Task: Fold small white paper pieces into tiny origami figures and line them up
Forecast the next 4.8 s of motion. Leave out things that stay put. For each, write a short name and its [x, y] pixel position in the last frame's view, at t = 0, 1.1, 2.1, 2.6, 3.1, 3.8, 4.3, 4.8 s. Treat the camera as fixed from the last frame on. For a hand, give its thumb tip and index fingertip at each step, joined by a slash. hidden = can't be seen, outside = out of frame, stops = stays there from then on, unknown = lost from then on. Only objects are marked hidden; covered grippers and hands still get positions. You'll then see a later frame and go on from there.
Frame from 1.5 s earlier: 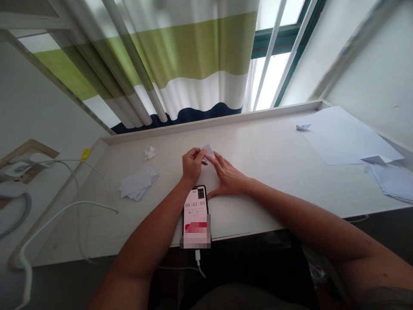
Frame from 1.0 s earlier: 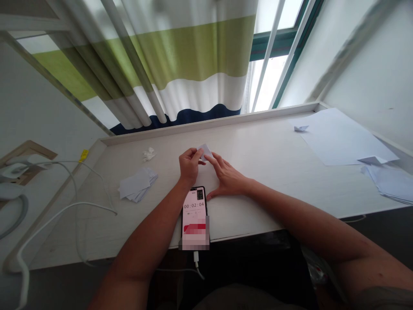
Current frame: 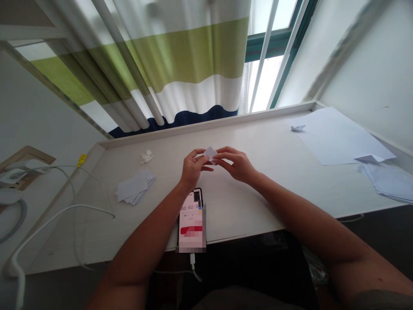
small folded white paper: [211, 155] [215, 158] [217, 158] [214, 156] [216, 159] [219, 161] [221, 165] [222, 168]
left hand: [211, 156]/[207, 153] [217, 156]/[210, 157] [218, 155]/[217, 159] [215, 153]/[214, 156] [222, 163]/[218, 161] [220, 158]/[223, 167] [224, 164]/[226, 171] [227, 167]/[227, 172]
right hand: [215, 161]/[212, 160] [215, 157]/[216, 153] [216, 155]/[218, 154] [218, 156]/[216, 154] [216, 157]/[217, 157] [217, 156]/[217, 160] [217, 158]/[218, 163] [217, 162]/[221, 166]

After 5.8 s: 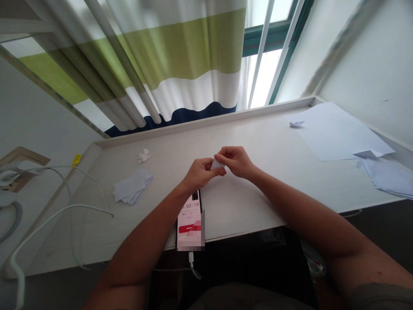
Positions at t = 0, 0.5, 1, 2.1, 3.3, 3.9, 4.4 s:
left hand: [228, 169]/[224, 168] [224, 163]/[221, 156] [221, 160]/[221, 159] [222, 162]/[219, 161] [221, 160]/[221, 164] stops
right hand: [212, 155]/[218, 162] [212, 152]/[214, 152] [213, 156]/[215, 156] [213, 158]/[214, 158] stops

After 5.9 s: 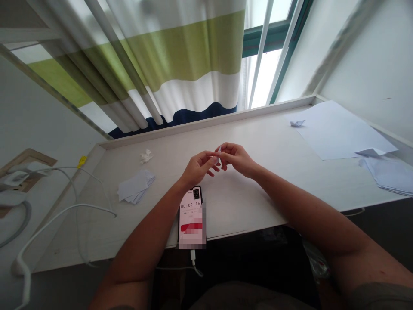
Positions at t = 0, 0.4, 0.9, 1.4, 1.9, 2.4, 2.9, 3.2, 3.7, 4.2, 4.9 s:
small folded white paper: [217, 157] [217, 155] [216, 155] [214, 158] [214, 156] [211, 154] [211, 154] [214, 157] [219, 163] [212, 160] [208, 163]
left hand: [219, 158]/[219, 157] [222, 163]/[218, 156] [216, 158]/[218, 157] [219, 159]/[217, 162] [217, 157]/[217, 157] [215, 161]/[214, 158] [213, 151]/[206, 153] [220, 159]/[214, 155] [223, 164]/[216, 160] [215, 159]/[210, 154] [215, 159]/[210, 159]
right hand: [214, 153]/[216, 154] [214, 155]/[214, 153] [216, 153]/[213, 155] [212, 157]/[214, 159] [213, 156]/[214, 158] [214, 156]/[216, 153] [214, 154]/[216, 153] [213, 157]/[216, 157] [213, 160]/[217, 162] [212, 167]/[210, 158] [213, 167]/[211, 166]

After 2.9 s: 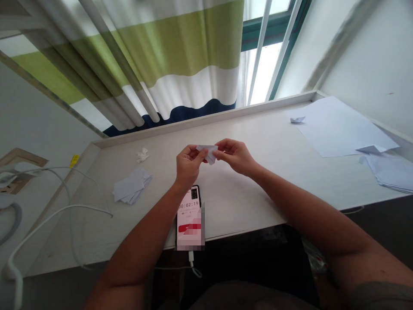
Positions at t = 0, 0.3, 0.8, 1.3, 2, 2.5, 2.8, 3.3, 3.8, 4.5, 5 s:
small folded white paper: [208, 152] [212, 155] [217, 161] [210, 158] [206, 161] [207, 164] [207, 164] [209, 164] [208, 161] [210, 162] [211, 158]
left hand: [211, 150]/[204, 151] [219, 158]/[212, 153] [221, 162]/[214, 158] [213, 157]/[208, 152] [213, 157]/[208, 157] [212, 161]/[210, 162] [211, 162]/[207, 162] [213, 161]/[212, 162] [213, 158]/[212, 159] [217, 161]/[211, 156] [215, 159]/[207, 158]
right hand: [212, 152]/[215, 151] [211, 155]/[214, 155] [211, 159]/[216, 161] [210, 166]/[208, 156] [211, 165]/[210, 165] [213, 166]/[211, 166] [214, 168]/[210, 164] [213, 167]/[211, 163] [212, 165]/[213, 162] [211, 164]/[215, 164] [212, 161]/[210, 158]

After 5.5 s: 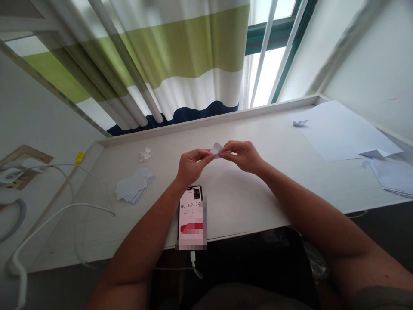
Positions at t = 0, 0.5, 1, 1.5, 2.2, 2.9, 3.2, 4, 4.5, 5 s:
right hand: [218, 156]/[218, 155] [216, 157]/[219, 152] [217, 152]/[221, 160] [216, 152]/[219, 157] [214, 161]/[208, 150] [217, 154]/[215, 153] [217, 152]/[218, 154] [217, 155]/[220, 149] [216, 156]/[220, 151] [216, 156]/[217, 157]

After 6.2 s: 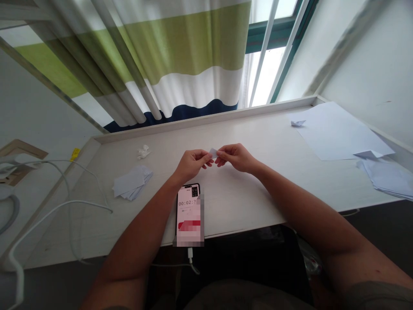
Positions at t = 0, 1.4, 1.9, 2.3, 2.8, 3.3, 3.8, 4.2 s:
left hand: [216, 154]/[213, 160] [216, 160]/[218, 158] [215, 152]/[212, 153] [217, 155]/[216, 155] [214, 151]/[210, 152] [215, 151]/[213, 154] stops
right hand: [215, 153]/[215, 160] [214, 155]/[217, 152] [213, 154]/[215, 151] [214, 157]/[217, 159] [212, 157]/[215, 154] stops

